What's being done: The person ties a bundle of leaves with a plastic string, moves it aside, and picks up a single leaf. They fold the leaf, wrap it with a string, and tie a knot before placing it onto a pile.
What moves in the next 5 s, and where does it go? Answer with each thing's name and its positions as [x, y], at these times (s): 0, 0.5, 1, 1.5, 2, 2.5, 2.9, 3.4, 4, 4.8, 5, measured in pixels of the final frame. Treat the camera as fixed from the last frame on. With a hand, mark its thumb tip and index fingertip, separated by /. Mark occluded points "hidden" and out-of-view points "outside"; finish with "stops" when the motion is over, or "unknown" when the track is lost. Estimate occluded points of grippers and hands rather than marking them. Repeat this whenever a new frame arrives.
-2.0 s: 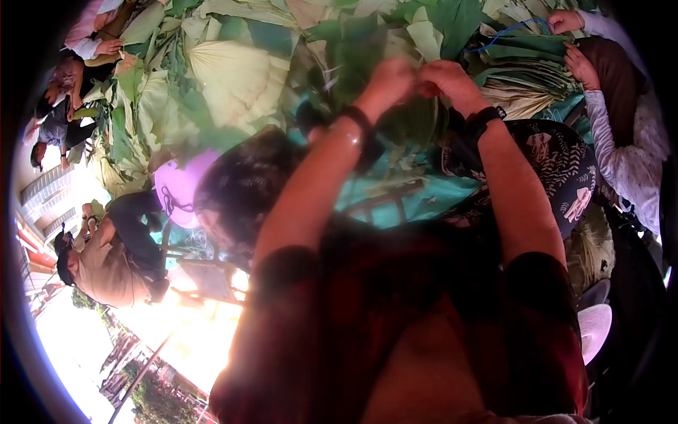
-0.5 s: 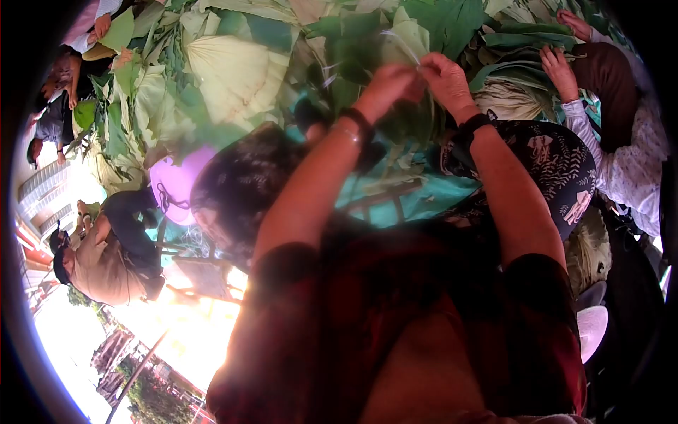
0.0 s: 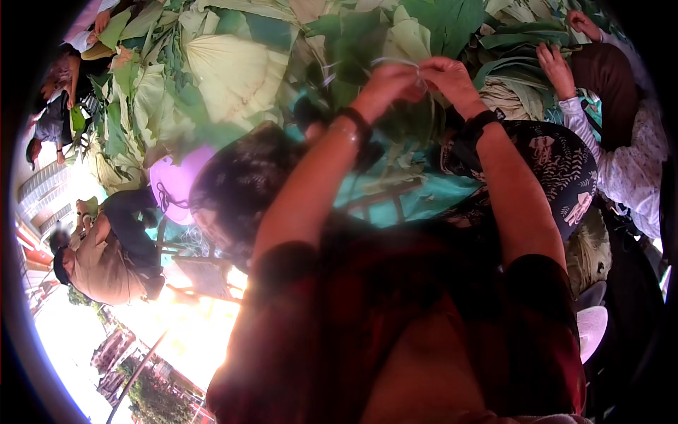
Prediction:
white plastic string: [411, 67] [413, 71] [417, 67] [421, 76] [420, 75] [422, 70] [411, 77] [420, 78] [421, 74] [418, 73] [416, 69]
left hand: [416, 75]/[422, 77] [413, 75]/[419, 81] [415, 75]/[421, 82] [414, 76]/[419, 83] [415, 76]/[415, 78] [412, 72]/[413, 73] [416, 77]/[415, 76] [417, 81]/[417, 76] [412, 75]/[412, 83] [413, 75]/[415, 83] [404, 72]/[408, 76]
right hand: [421, 70]/[418, 68] [422, 73]/[416, 72] [420, 72]/[414, 72] [425, 71]/[422, 76] [422, 73]/[420, 78] [418, 77]/[418, 80] [422, 76]/[421, 80] [433, 69]/[434, 68] [469, 24]/[469, 16] [427, 76]/[428, 85] [434, 67]/[430, 72]

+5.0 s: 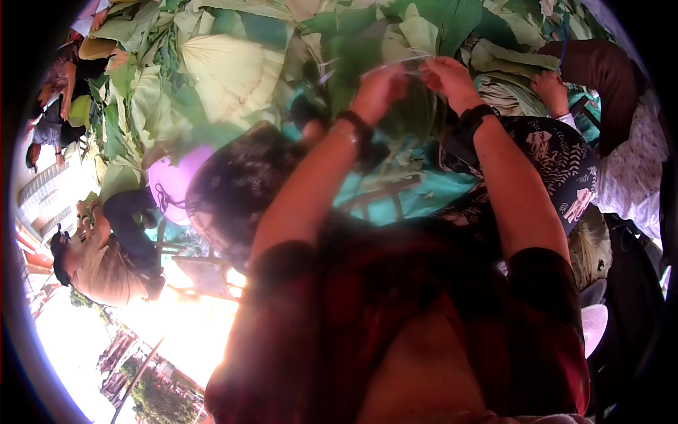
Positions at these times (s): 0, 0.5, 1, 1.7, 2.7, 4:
white plastic string: [411, 64] [420, 57] [433, 56] [416, 76] [417, 79] [411, 67]
left hand: [399, 67]/[402, 71] [402, 70]/[406, 72] [401, 71]/[402, 72] [407, 72]/[417, 75] [406, 75]/[411, 77] [405, 75]/[405, 73]
right hand: [430, 61]/[425, 67] [445, 39]/[442, 40] [477, 20]/[476, 13] [428, 70]/[414, 77] [428, 80]/[419, 77] [412, 76]/[412, 76]

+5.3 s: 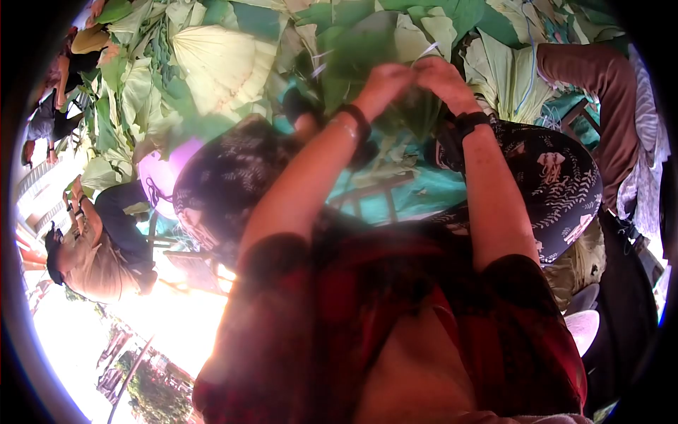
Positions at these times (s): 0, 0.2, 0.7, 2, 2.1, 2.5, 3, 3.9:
bundle of green lotus leaves: [409, 104] [409, 104] [409, 104] [409, 104] [409, 104] [409, 104] [399, 70] [403, 58]
white plastic string: [422, 56] [417, 71] [418, 74] [414, 79] [414, 80] [426, 81] stops
left hand: [414, 75]/[415, 79] [416, 77]/[414, 84] [414, 74]/[411, 73] [399, 72]/[399, 76] [397, 73]/[397, 76] [385, 67]/[383, 64] [363, 86]/[367, 97] [360, 57]/[367, 52]
right hand: [419, 75]/[418, 67] [423, 72]/[421, 62] [419, 77]/[421, 76] [423, 78]/[429, 80] [424, 78]/[429, 81] [438, 83]/[447, 82] [431, 98]/[433, 104] [438, 66]/[435, 62]

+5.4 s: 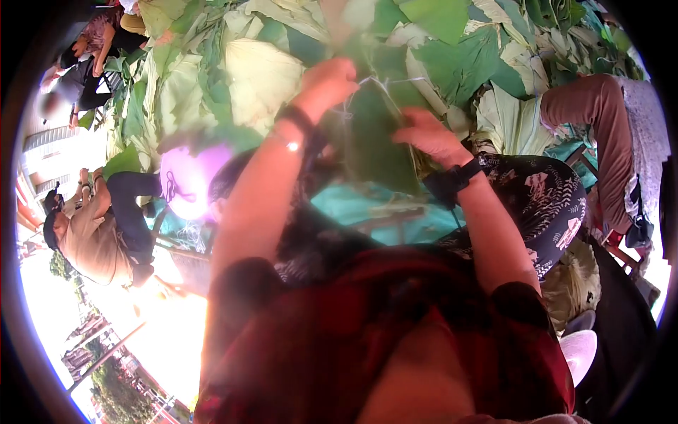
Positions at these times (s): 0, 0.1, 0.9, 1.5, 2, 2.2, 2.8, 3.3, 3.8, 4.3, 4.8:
bundle of green lotus leaves: [379, 122] [379, 120] [399, 111] stops
white plastic string: [379, 83] [401, 97] stops
white plastic string: hidden hidden hidden hidden hidden hidden [249, 231] [260, 226] [268, 221] [274, 220] [174, 195]
left hand: [360, 86]/[350, 77] [354, 81]/[342, 68] [330, 37]/[315, 26] [358, 54]/[347, 39] [369, 60]/[356, 41] [385, 58]/[368, 41] [462, 105]/[460, 102] [492, 27]/outside [283, 218]/[279, 216] [289, 215]/[291, 215] [195, 185]/[203, 180]
right hand: [396, 134]/[392, 126] [392, 135]/[388, 127] [436, 99]/[441, 89] [394, 142]/[393, 129] [374, 136]/[377, 133] [358, 126]/[359, 120] [490, 65]/[484, 52] [474, 81]/[468, 70] [506, 99]/[501, 94] [497, 102]/[489, 93] [364, 108]/[358, 96]

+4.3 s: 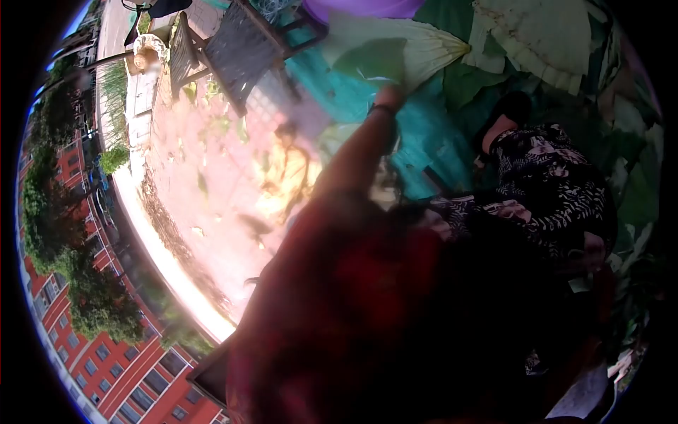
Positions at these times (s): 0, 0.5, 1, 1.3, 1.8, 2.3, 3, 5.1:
white plastic string: [381, 81] [548, 8] hidden hidden hidden hidden hidden hidden
left hand: [399, 95]/[398, 95] [517, 17]/[522, 28] unknown
right hand: [596, 279]/[600, 268] [618, 244]/[621, 224] unknown

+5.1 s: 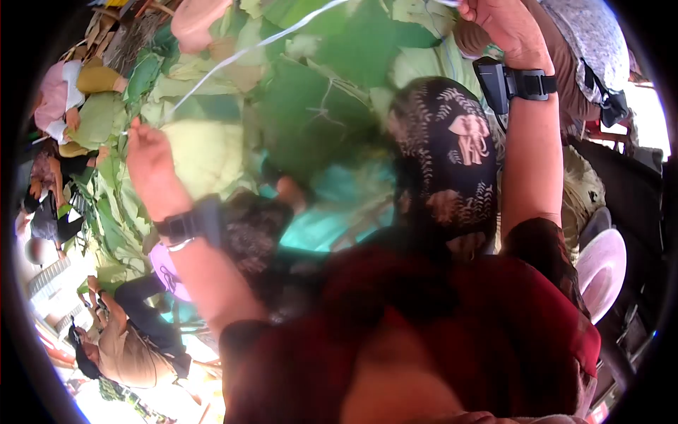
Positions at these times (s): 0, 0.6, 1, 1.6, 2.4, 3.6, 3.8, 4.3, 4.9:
white plastic string: [260, 45] [199, 72] [228, 59] [256, 69] [262, 58] [274, 60] [275, 60] [293, 89] [318, 102]
white plastic string: hidden hidden hidden hidden hidden [486, 116] [485, 111] [473, 119] [460, 95]
left hand: [130, 133]/[138, 120] [203, 74]/[212, 68] [233, 62]/[239, 60] [247, 65]/[253, 64] [265, 64]/[269, 65] [278, 66]/[284, 69] [280, 66]/[283, 67] [285, 68]/[289, 70] [297, 69]/[302, 71]
right hand: outside [457, 166]/[461, 166] [447, 157]/[450, 160] [433, 166]/[432, 163] [464, 132]/[465, 128] [480, 119]/[483, 112] [477, 115]/[479, 115] [462, 123]/[466, 115] [439, 100]/[437, 91]

